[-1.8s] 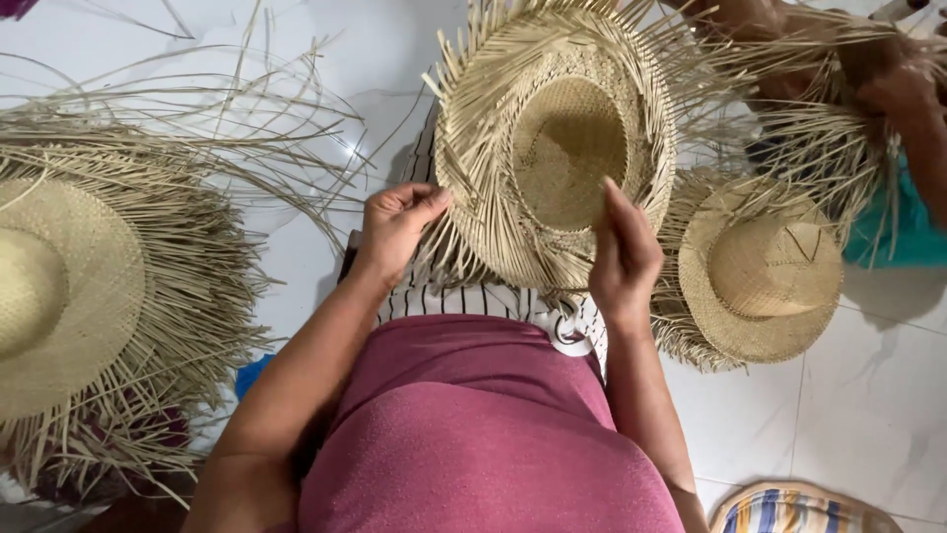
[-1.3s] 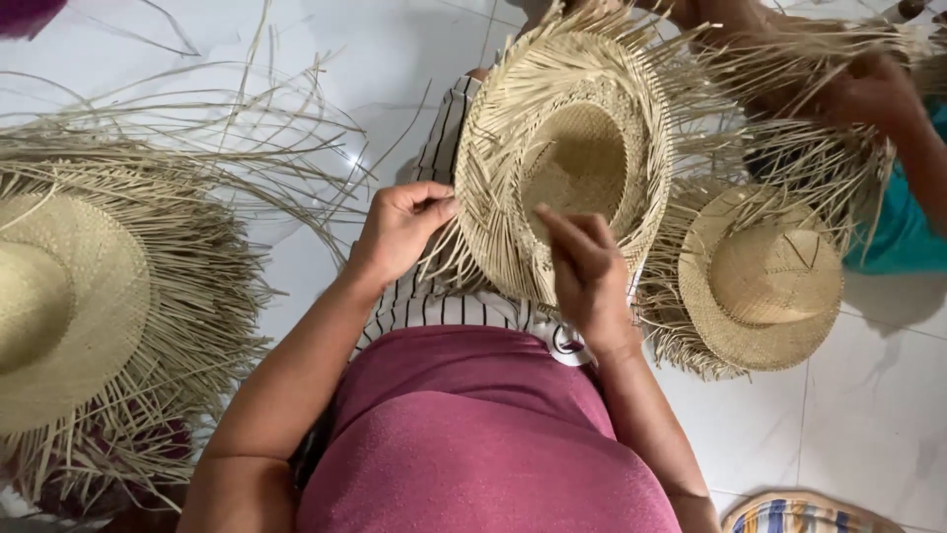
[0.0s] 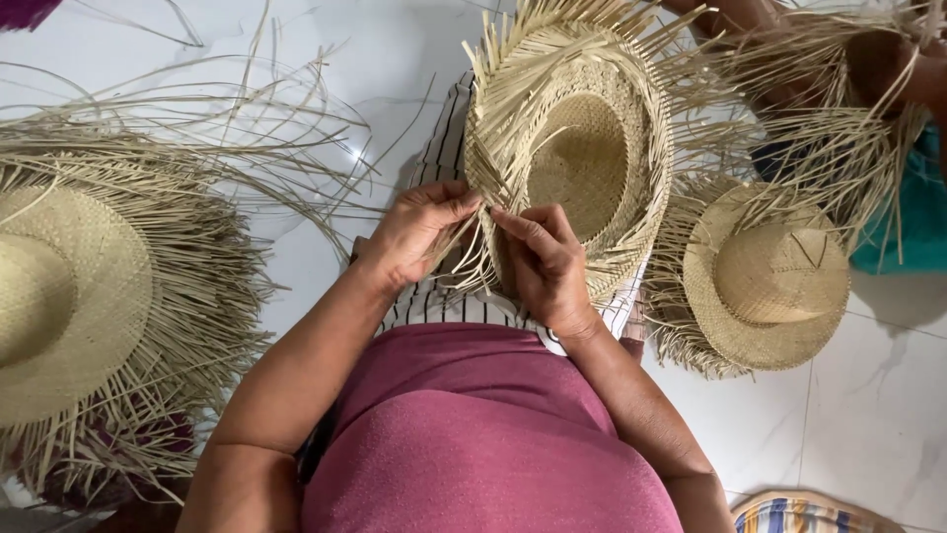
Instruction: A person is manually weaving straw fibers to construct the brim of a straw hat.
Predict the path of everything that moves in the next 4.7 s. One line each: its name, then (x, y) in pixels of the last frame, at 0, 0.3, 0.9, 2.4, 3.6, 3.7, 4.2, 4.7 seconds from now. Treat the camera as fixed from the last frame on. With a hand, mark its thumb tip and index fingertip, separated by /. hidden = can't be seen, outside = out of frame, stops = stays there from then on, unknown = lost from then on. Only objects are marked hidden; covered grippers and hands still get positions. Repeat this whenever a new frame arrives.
left hand: (475, 194)/(471, 194) (468, 209)/(477, 193) (448, 214)/(472, 211) (467, 217)/(465, 205) (460, 216)/(462, 212) (464, 217)/(466, 209) (460, 221)/(459, 208) (454, 216)/(438, 185)
right hand: (515, 233)/(493, 212) (518, 240)/(490, 215) (507, 235)/(483, 226) (498, 240)/(492, 230) (496, 240)/(490, 231) (497, 238)/(490, 230) (493, 240)/(485, 229) (479, 239)/(473, 230)

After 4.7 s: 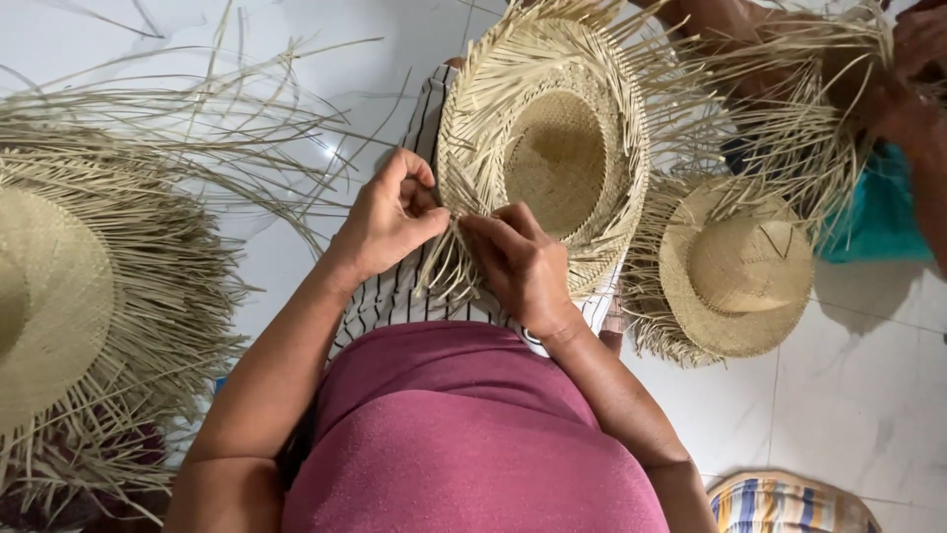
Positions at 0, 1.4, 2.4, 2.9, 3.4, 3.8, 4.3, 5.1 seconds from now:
left hand: (445, 211)/(430, 180) (452, 215)/(452, 218) (454, 214)/(451, 208) (458, 208)/(451, 200) (457, 212)/(456, 209) (445, 227)/(457, 207) (445, 229)/(459, 207) (441, 224)/(441, 215)
right hand: (472, 235)/(465, 226) (517, 265)/(483, 233) (511, 250)/(484, 230) (501, 252)/(477, 236) (498, 246)/(477, 232) (491, 245)/(472, 234) (489, 237)/(480, 230) (490, 237)/(482, 230)

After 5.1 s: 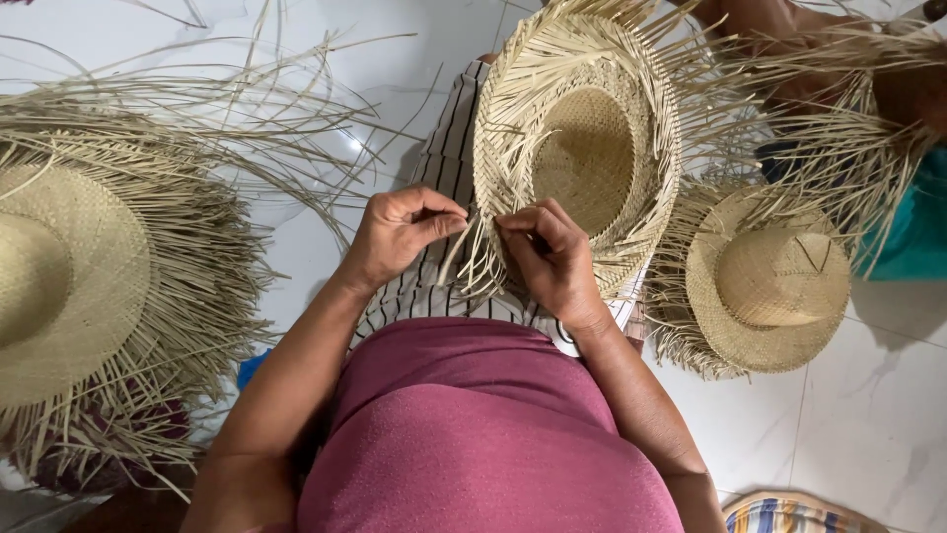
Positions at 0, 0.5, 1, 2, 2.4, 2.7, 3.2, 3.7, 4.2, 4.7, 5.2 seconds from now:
left hand: (461, 221)/(462, 212) (472, 215)/(468, 205) (472, 221)/(466, 211) (442, 202)/(428, 174) (472, 184)/(474, 198) (469, 186)/(470, 190) (445, 185)/(446, 181) (460, 150)/(459, 187) (472, 155)/(456, 174) (446, 202)/(464, 189) (475, 189)/(476, 194)
right hand: (510, 236)/(502, 228) (505, 239)/(500, 230) (501, 245)/(496, 237) (500, 227)/(490, 212) (486, 218)/(475, 199) (503, 242)/(477, 205) (519, 258)/(486, 221) (518, 256)/(490, 221) (522, 253)/(492, 218) (521, 253)/(491, 219) (550, 246)/(545, 224)

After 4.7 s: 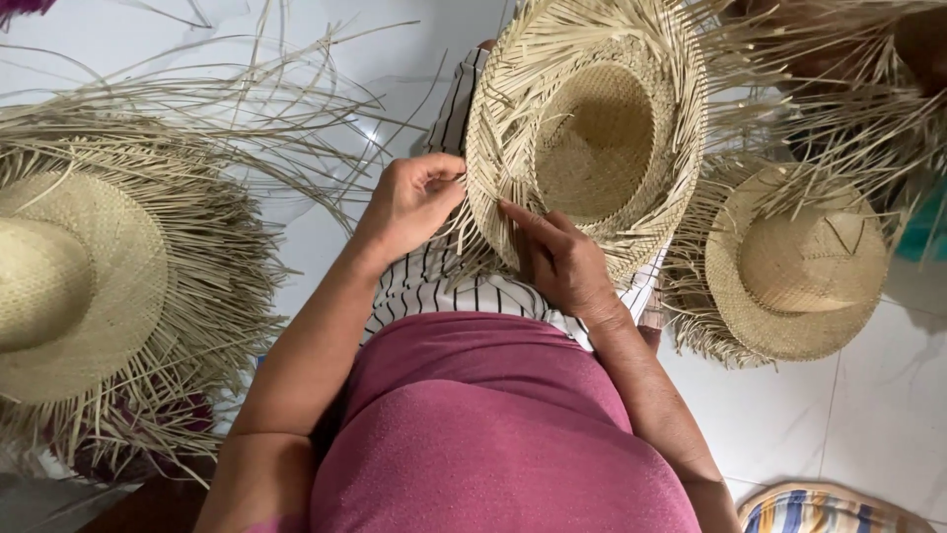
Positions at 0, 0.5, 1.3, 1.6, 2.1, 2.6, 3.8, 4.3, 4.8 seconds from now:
left hand: (455, 192)/(473, 179) (483, 179)/(484, 183) (495, 190)/(488, 186) (497, 193)/(488, 195) (495, 210)/(492, 194) (477, 216)/(488, 213) (477, 204)/(476, 202) (486, 197)/(481, 186) (457, 172)/(435, 158)
right hand: (534, 242)/(502, 208) (563, 235)/(556, 213) (531, 229)/(505, 211) (526, 229)/(504, 209) (523, 226)/(506, 214) (527, 228)/(510, 222) (514, 223)/(510, 215) (512, 224)/(510, 214) (506, 219)/(493, 199)

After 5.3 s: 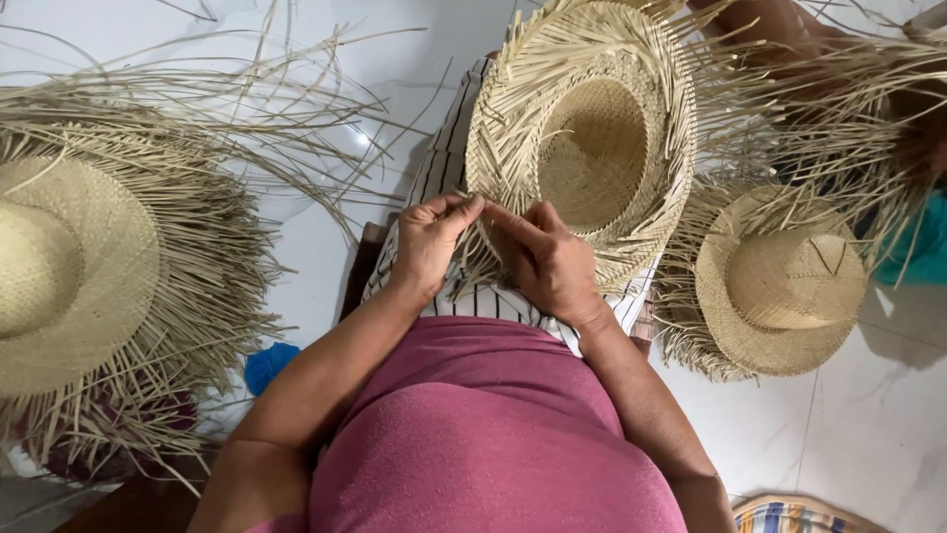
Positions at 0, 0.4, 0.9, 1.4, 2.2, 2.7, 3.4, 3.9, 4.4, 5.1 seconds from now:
left hand: (483, 197)/(481, 203) (482, 192)/(476, 192) (470, 188)/(459, 161) (475, 166)/(463, 127) (482, 200)/(463, 175) (474, 191)/(467, 188) (455, 226)/(467, 202) stops
right hand: (506, 241)/(489, 209) (537, 260)/(508, 223) (543, 266)/(512, 223) (541, 265)/(510, 222) (539, 261)/(508, 225) (554, 241)/(539, 208) (564, 237)/(561, 206) stops

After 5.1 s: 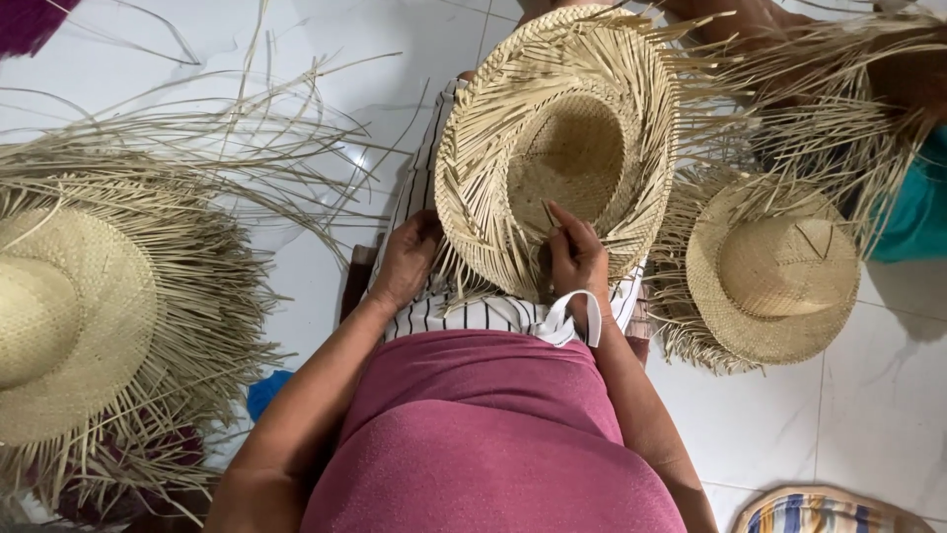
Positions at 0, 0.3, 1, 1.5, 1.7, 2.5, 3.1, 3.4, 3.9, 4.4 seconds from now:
left hand: (437, 233)/(452, 215) (438, 232)/(453, 213) (440, 233)/(455, 213) (438, 235)/(453, 215) (439, 234)/(453, 214) (440, 229)/(453, 214) (442, 234)/(456, 216) (444, 232)/(459, 215) (445, 232)/(458, 215) (432, 211)/(446, 213)

